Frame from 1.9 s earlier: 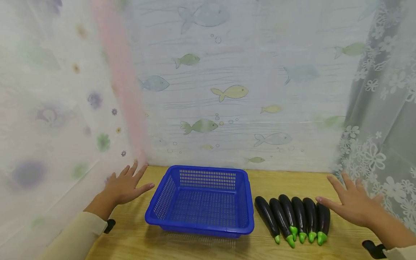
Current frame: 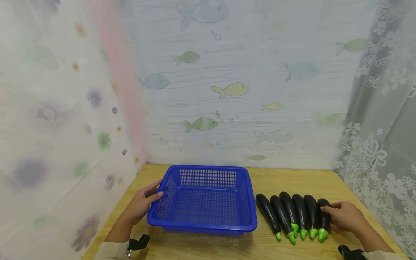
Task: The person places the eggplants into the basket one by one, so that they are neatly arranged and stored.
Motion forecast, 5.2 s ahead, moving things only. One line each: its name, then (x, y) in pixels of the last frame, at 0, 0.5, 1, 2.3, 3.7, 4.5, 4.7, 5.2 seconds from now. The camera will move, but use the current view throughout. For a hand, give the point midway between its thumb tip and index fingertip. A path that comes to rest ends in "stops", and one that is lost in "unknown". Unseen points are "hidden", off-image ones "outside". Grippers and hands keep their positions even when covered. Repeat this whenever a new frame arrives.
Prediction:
dark purple eggplant with green stem: (324, 219) (328, 216) (318, 205) (273, 187) (224, 185) (204, 190) (199, 192) (191, 198)
right hand: (323, 207) (326, 204) (317, 192) (272, 174) (222, 175) (204, 179) (200, 183) (193, 188)

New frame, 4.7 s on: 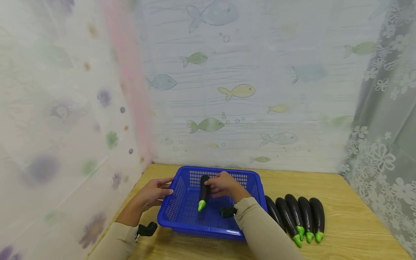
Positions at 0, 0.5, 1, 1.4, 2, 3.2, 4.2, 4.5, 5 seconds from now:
dark purple eggplant with green stem: (204, 192) (196, 198) (193, 201) (193, 203) (187, 204) stops
right hand: (205, 183) (199, 188) (197, 191) (196, 193) (196, 196) (194, 181) (228, 175) (244, 174) (267, 176)

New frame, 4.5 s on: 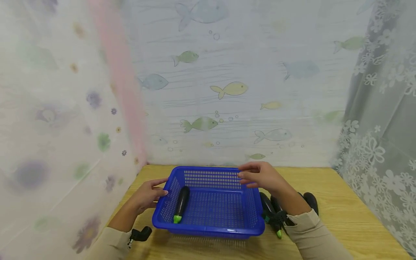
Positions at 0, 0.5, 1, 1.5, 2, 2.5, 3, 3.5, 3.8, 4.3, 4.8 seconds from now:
right hand: (238, 172) (261, 173) (288, 176) (309, 183) (317, 193) (317, 197) (313, 198) (312, 200) (312, 200) (314, 197) (315, 190)

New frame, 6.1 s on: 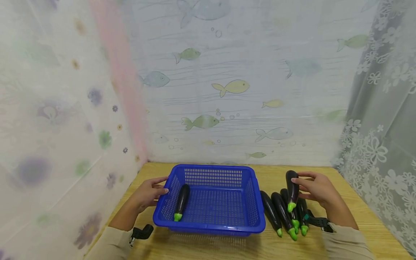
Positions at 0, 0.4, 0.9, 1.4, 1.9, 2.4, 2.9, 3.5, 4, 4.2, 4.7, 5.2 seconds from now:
dark purple eggplant with green stem: (292, 190) (282, 188) (270, 184) (257, 183) (244, 184) (232, 186) (218, 189) (209, 194) (200, 199) (199, 201) (193, 202) (192, 203)
right hand: (292, 176) (282, 173) (269, 170) (255, 169) (242, 170) (230, 171) (217, 176) (208, 181) (201, 186) (200, 188) (194, 192) (194, 192)

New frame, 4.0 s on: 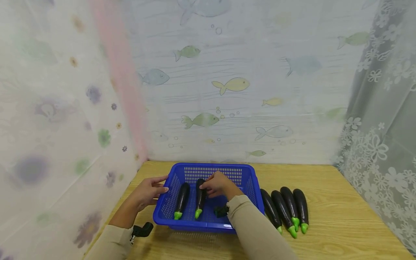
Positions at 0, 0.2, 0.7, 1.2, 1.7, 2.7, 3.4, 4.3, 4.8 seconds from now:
dark purple eggplant with green stem: (200, 197) (199, 199) (193, 201) stops
right hand: (201, 185) (200, 187) (194, 190) (194, 190) (195, 190) (194, 179) (209, 171) (253, 168) (275, 175)

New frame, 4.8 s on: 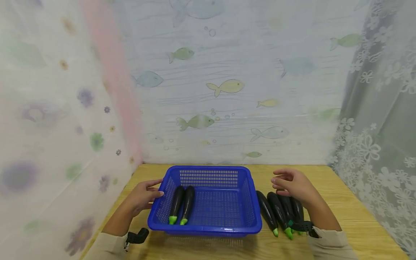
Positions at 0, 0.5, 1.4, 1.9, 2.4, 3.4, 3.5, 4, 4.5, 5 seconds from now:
dark purple eggplant with green stem: (298, 211) (298, 211) (298, 211) (297, 210) (297, 211) (300, 208) (300, 208) (301, 197) (294, 189) (282, 183)
right hand: (270, 176) (292, 182) (299, 194) (296, 194) (296, 196) (300, 194) (300, 193) (302, 183) (294, 174) (282, 168)

